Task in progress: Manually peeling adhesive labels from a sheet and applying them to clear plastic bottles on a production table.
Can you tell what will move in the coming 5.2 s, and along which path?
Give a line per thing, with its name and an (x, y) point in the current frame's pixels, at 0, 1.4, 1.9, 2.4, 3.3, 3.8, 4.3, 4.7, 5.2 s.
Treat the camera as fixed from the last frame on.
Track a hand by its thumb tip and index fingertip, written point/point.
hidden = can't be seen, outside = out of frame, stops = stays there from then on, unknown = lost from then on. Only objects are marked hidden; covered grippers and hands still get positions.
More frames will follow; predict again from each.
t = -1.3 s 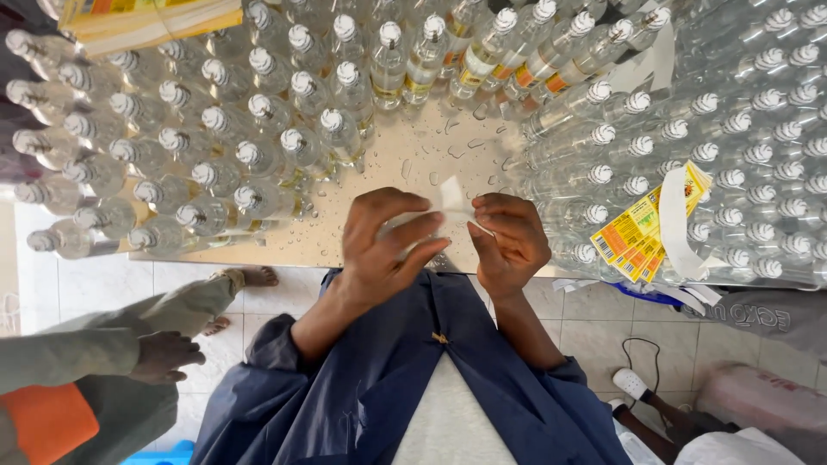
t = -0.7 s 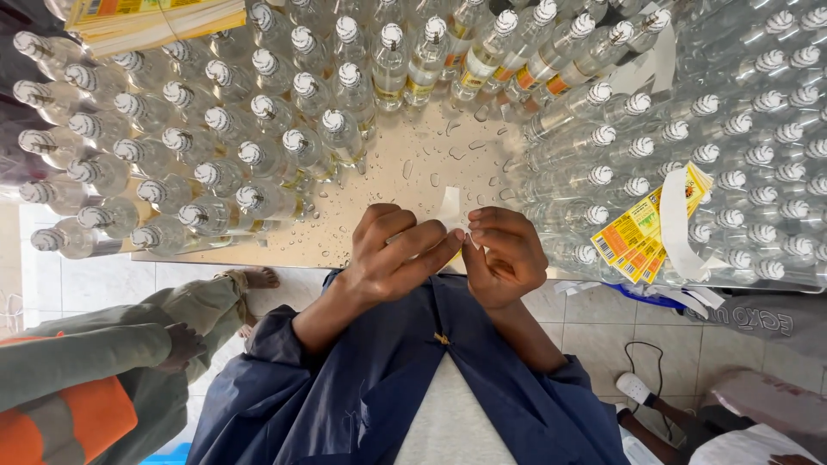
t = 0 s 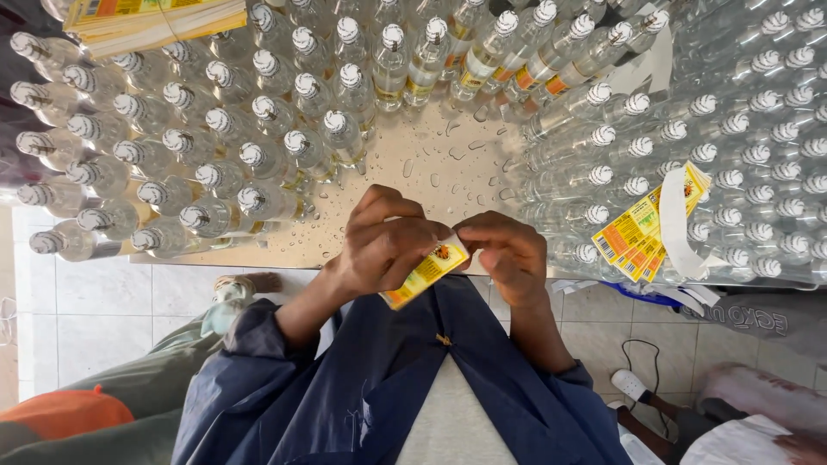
yellow adhesive label: (428, 271) (474, 257) (572, 323) (561, 318) (454, 246) (467, 246) (467, 246) (447, 240) (437, 225)
clear plastic bottle with white cap: (561, 115) (561, 115) (561, 115) (519, 116) (421, 189) (434, 189) (435, 185) (438, 186) (430, 180)
left hand: (427, 244)/(436, 244) (452, 241)/(463, 225) (522, 161)/(531, 129) (517, 144)/(512, 102) (421, 194)/(410, 158) (434, 196)/(421, 158) (440, 197)/(421, 154) (433, 192)/(418, 157) (415, 168)/(419, 146)
right hand: (481, 250)/(466, 231) (500, 242)/(498, 237) (613, 330)/(613, 316) (578, 315)/(576, 306) (425, 242)/(431, 230) (437, 241)/(442, 231) (437, 240)/(442, 228) (435, 244)/(448, 231) (409, 232)/(443, 201)

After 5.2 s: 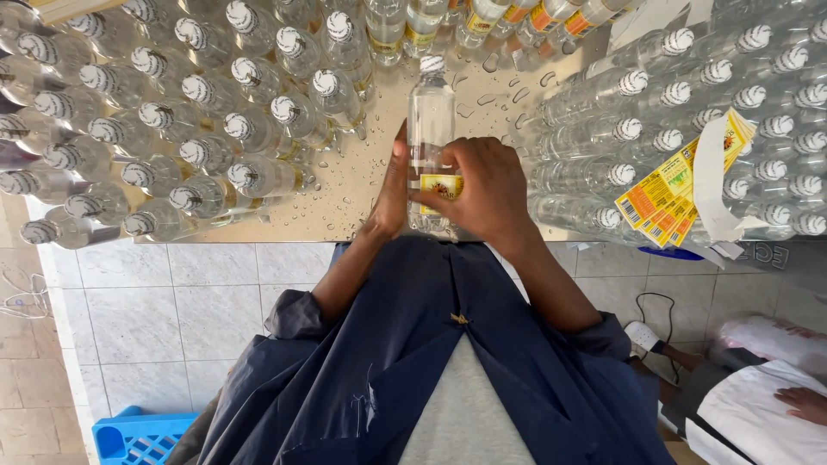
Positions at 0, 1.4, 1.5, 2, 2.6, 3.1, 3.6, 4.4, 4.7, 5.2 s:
yellow adhesive label: (441, 190) (419, 212) (433, 216) (429, 236) (428, 329) (446, 308) (403, 217) (436, 211) (447, 213) (449, 260)
clear plastic bottle with white cap: (432, 139) (351, 155) (365, 152) (352, 190) (313, 356) (349, 239) (390, 173) (416, 169) (439, 167) (440, 219)
white label backing strip: hidden (583, 213) (600, 215) (583, 215) (550, 154) (709, 193) (745, 134) stops
left hand: (412, 129)/(418, 101) (363, 196)/(345, 147) (361, 199)/(353, 139) (364, 251)/(378, 181) (369, 387)/(303, 350) (338, 288)/(354, 210) (397, 172)/(362, 144) (435, 149)/(397, 115) (474, 123)/(456, 89) (451, 173)/(472, 166)
right hand: (411, 199)/(448, 163) (612, 207)/(626, 212) (636, 210)/(644, 216) (641, 208)/(645, 217) (602, 180)/(601, 189) (742, 205)/(734, 225) unknown

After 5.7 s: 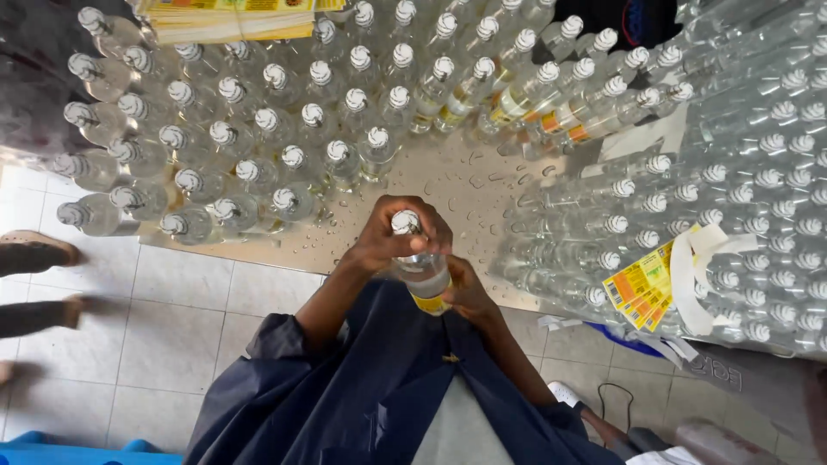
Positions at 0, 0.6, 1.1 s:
clear plastic bottle with white cap: (421, 267) (421, 279) (450, 236)
left hand: (425, 246)/(433, 239) (429, 271)/(433, 261) (469, 223)/(463, 203)
right hand: (439, 306)/(417, 260) (439, 316)/(419, 272) (425, 235)/(439, 209)

